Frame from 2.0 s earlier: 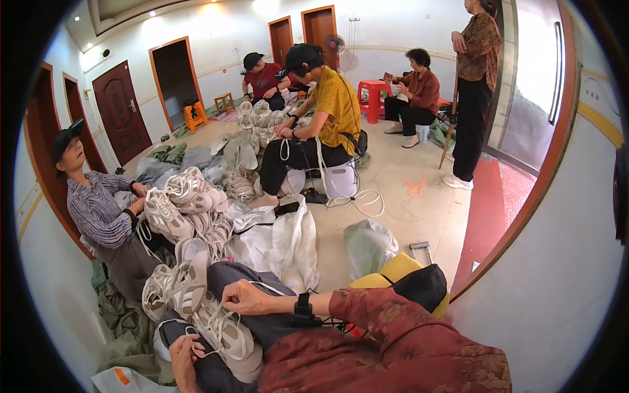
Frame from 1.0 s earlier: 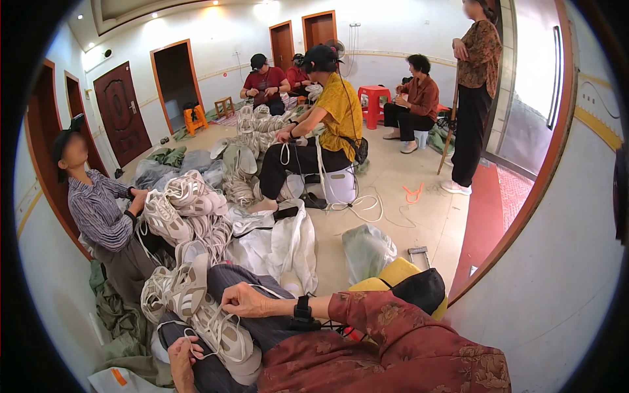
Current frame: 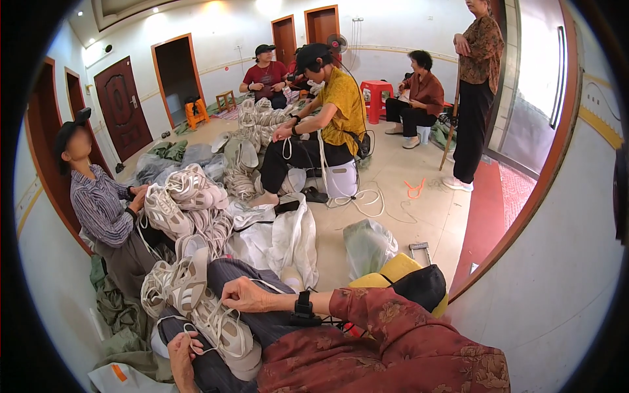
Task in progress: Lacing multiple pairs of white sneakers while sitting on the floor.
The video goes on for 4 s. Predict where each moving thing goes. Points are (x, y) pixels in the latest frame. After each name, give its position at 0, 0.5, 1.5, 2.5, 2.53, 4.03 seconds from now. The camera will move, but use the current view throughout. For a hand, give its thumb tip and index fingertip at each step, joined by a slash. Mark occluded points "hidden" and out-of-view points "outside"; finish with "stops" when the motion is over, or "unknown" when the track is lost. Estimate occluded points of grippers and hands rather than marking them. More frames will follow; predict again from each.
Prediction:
white and beige sneaker: (228, 332) (227, 332) (226, 330) (217, 326) (219, 325) (227, 333)
left hand: (185, 332)/(194, 335) (185, 332)/(194, 335) (186, 336)/(198, 338) (167, 302)/(163, 303) stops

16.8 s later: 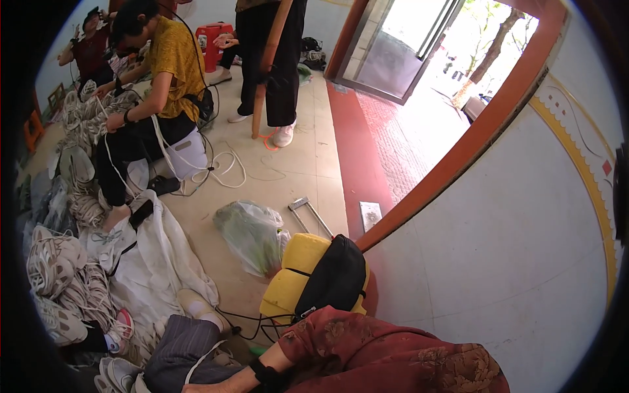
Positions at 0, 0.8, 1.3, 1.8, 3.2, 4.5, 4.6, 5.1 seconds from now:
white shoelace: (201, 362) outside outside outside outside outside (187, 389) outside
right hand: outside outside outside outside outside (187, 355)/(185, 345) (182, 297)/(180, 287) (187, 360)/(177, 359)

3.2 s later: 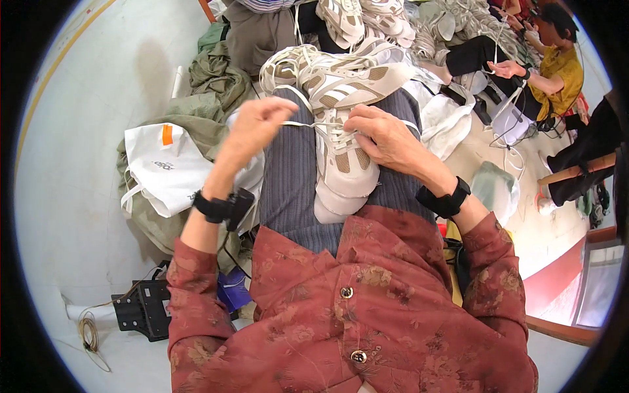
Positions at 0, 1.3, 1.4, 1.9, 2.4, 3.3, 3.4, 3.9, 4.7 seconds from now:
white shoelace: (322, 126) (375, 129) (384, 129) (369, 129) (340, 136) (363, 125) (368, 124) (370, 124) (357, 205)
left hand: (286, 113)/(294, 110) (314, 142)/(324, 137) (313, 142)/(322, 136) (314, 139)/(320, 135) (323, 137)/(320, 137) (332, 135)/(322, 131) (333, 133)/(324, 130) (336, 136)/(328, 135) (402, 344)/(411, 343)
right hand: (362, 135)/(351, 127) (441, 129)/(449, 129) (473, 130)/(477, 127) (431, 131)/(427, 121) (361, 133)/(363, 131) (406, 138)/(404, 129) (405, 139)/(403, 131) (404, 141)/(402, 132) (343, 190)/(344, 184)

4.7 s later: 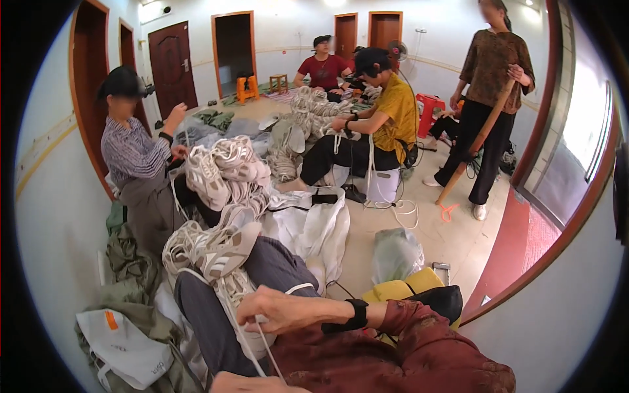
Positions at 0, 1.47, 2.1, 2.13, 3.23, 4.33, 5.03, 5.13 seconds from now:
white and beige sneaker: (244, 309) (254, 312) (252, 323) (252, 324) (251, 320) (251, 321) (244, 306) (244, 303)
white shoelace: (251, 339) (252, 277) (237, 295) (237, 293) (232, 290) (235, 303) (225, 325) (219, 326)
left hand: outside (236, 299)/(234, 295) (237, 301)/(235, 306) (237, 302)/(236, 307) (237, 301)/(233, 303) (238, 310)/(234, 307) (219, 301)/(222, 308) (197, 298)/(201, 306)
right hand: (251, 332)/(250, 327) (294, 232)/(285, 219) (260, 297)/(251, 293) (257, 300)/(249, 295) (251, 299)/(241, 294) (247, 313)/(242, 309) (242, 341)/(235, 339) (241, 333)/(236, 332)

